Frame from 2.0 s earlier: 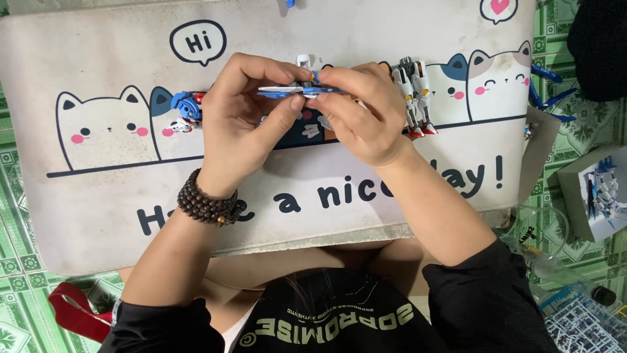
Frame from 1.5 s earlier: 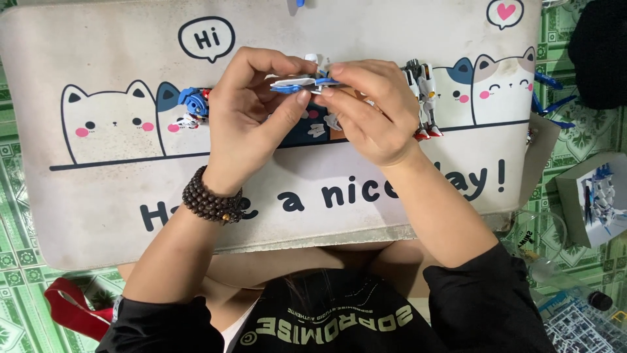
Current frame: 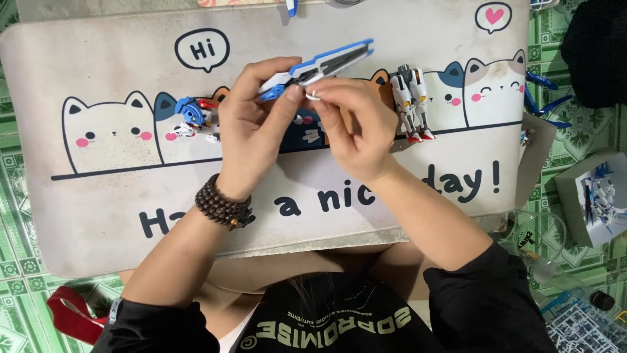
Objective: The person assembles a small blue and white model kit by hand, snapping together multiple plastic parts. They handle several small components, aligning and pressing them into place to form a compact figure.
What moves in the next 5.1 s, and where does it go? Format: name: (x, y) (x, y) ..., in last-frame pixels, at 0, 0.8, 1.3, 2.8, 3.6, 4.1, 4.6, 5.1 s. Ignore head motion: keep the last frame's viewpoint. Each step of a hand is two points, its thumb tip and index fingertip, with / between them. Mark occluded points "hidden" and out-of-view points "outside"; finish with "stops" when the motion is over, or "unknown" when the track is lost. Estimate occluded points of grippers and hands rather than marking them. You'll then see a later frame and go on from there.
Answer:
left hand: (298, 89)/(297, 64) (312, 101)/(302, 78) (306, 95)/(300, 72) (289, 80)/(292, 63) (297, 86)/(302, 79) (294, 89)/(299, 87) (291, 87)/(288, 85) (296, 84)/(289, 87)
right hand: (322, 102)/(319, 96) (325, 96)/(327, 90) (325, 87)/(306, 83) (317, 79)/(326, 48) (321, 75)/(326, 54) (314, 80)/(318, 60) (316, 81)/(320, 62) (317, 84)/(328, 47)

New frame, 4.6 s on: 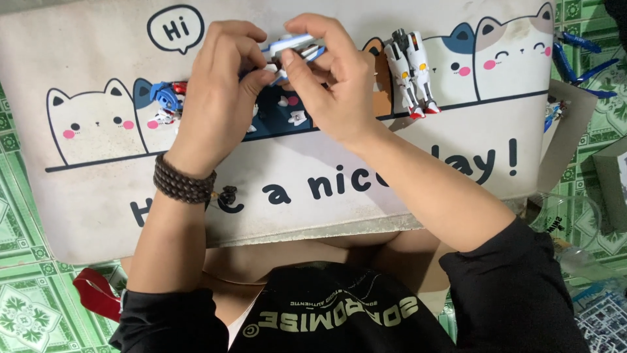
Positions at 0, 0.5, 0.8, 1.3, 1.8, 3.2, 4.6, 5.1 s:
blue and white model shield assembly: (288, 53) (280, 50) (277, 63) (275, 79) (275, 69) (263, 59) stops
left hand: (265, 64)/(258, 62) (263, 60)/(257, 64) (251, 62)/(257, 74) (271, 86)/(256, 83) (262, 69)/(262, 49) (262, 70)/(249, 75) (241, 53)/(258, 100) (251, 64)/(264, 99)
right hand: (285, 55)/(289, 32) (286, 59)/(294, 12) (286, 75)/(288, 56) (291, 84)/(291, 69) (285, 78)/(287, 63) (279, 65)/(301, 44) (289, 77)/(289, 49) (278, 72)/(268, 69)

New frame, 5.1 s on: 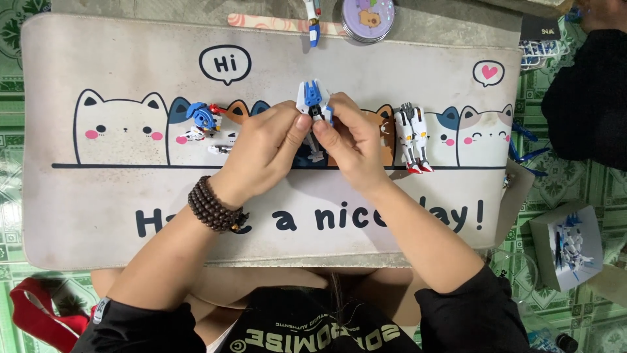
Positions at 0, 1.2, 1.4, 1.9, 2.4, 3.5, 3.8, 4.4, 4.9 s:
left hand: (305, 111)/(302, 139) (315, 116)/(310, 134) (314, 111)/(310, 135) (317, 113)/(305, 80) (309, 101)/(315, 90) (304, 103)/(307, 99) (302, 103)/(297, 103) (310, 111)/(289, 80) (315, 117)/(318, 109)
right hand: (321, 120)/(312, 116) (335, 110)/(322, 92) (335, 112)/(322, 91) (328, 115)/(323, 95) (320, 121)/(316, 98) (323, 118)/(321, 101) (321, 120)/(313, 104) (318, 123)/(320, 112) (323, 132)/(334, 111)

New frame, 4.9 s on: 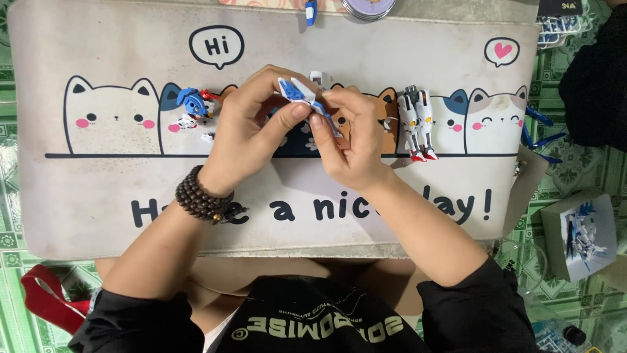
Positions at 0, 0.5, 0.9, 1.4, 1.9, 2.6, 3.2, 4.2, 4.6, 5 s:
blue and white model shield assembly: (309, 101) (297, 96) (311, 89) (305, 95) (320, 88) (326, 94) (339, 103) (370, 83) (396, 83) (403, 99)
left hand: (307, 103)/(312, 94) (300, 97)/(304, 91) (310, 99)/(318, 92) (310, 104)/(304, 103) (317, 107)/(324, 82) (309, 109)/(323, 85) (294, 115)/(305, 92) (302, 162)/(297, 143) outside/(324, 290) (282, 298)/(286, 277)
right hand: (318, 119)/(330, 96) (313, 113)/(310, 86) (325, 107)/(326, 83) (322, 118)/(319, 84) (338, 103)/(326, 69) (337, 92)/(318, 68) (343, 101)/(329, 108) (381, 73)/(366, 63) (413, 72)/(397, 66) (413, 91)/(403, 85)

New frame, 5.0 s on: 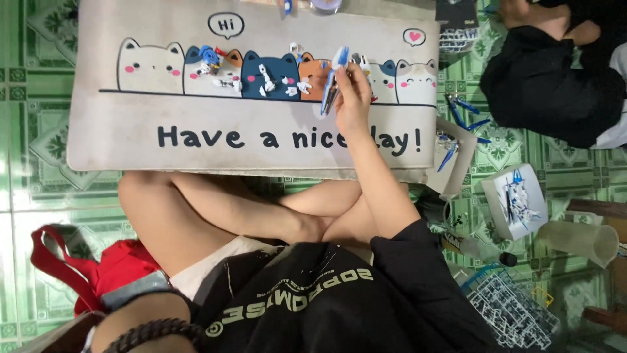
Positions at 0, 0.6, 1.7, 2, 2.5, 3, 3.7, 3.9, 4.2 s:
blue and white model shield assembly: (334, 78) (348, 96) (352, 112) (336, 108) (325, 106) (325, 105) (322, 122) (322, 119) (322, 112)
small white armor piece: (263, 91) (263, 91) (263, 91) (263, 91) (263, 91) (263, 91) (263, 91) (238, 136) (239, 138)
left hand: (260, 251)/(263, 235) (279, 140)/(279, 120) (278, 170)/(279, 157) (278, 148)/(283, 126) (275, 150)/(282, 143) (274, 151)/(282, 146) (271, 153)/(279, 146) (241, 135)/(240, 119) (250, 128)/(250, 129)
right hand: (339, 71)/(333, 68) (349, 105)/(355, 100) (365, 110)/(370, 99) (346, 110)/(348, 99) (329, 108)/(334, 100) (334, 109)/(333, 99) (323, 119)/(322, 125) (325, 111)/(322, 120) (326, 109)/(323, 118)

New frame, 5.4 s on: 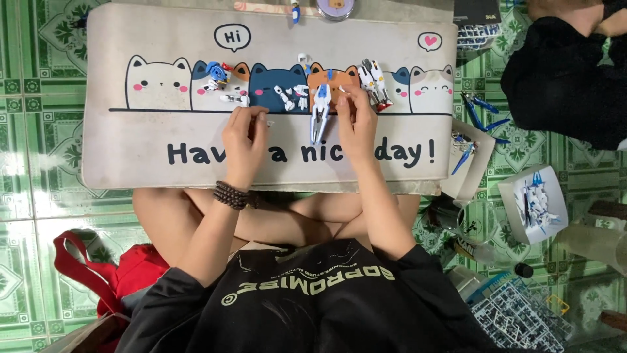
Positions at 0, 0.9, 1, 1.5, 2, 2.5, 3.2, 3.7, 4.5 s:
blue and white model shield assembly: (320, 110) (320, 110) (320, 110) (320, 109) (334, 98) (348, 89) (344, 90) (345, 91) (339, 102)
left hand: (259, 112)/(267, 115) (184, 117)/(194, 118) (184, 128)/(197, 130) (263, 126)/(269, 121) (273, 129)/(275, 123) (268, 125)/(267, 116) (261, 126)/(267, 107) (260, 126)/(263, 103) (306, 72)/(314, 79)
right hand: (344, 98)/(342, 88) (344, 98)/(338, 95) (344, 97)/(337, 95) (317, 110)/(332, 87) (340, 97)/(348, 81) (354, 93)/(366, 76) (350, 95)/(363, 78) (352, 94)/(365, 80) (348, 102)/(353, 86)

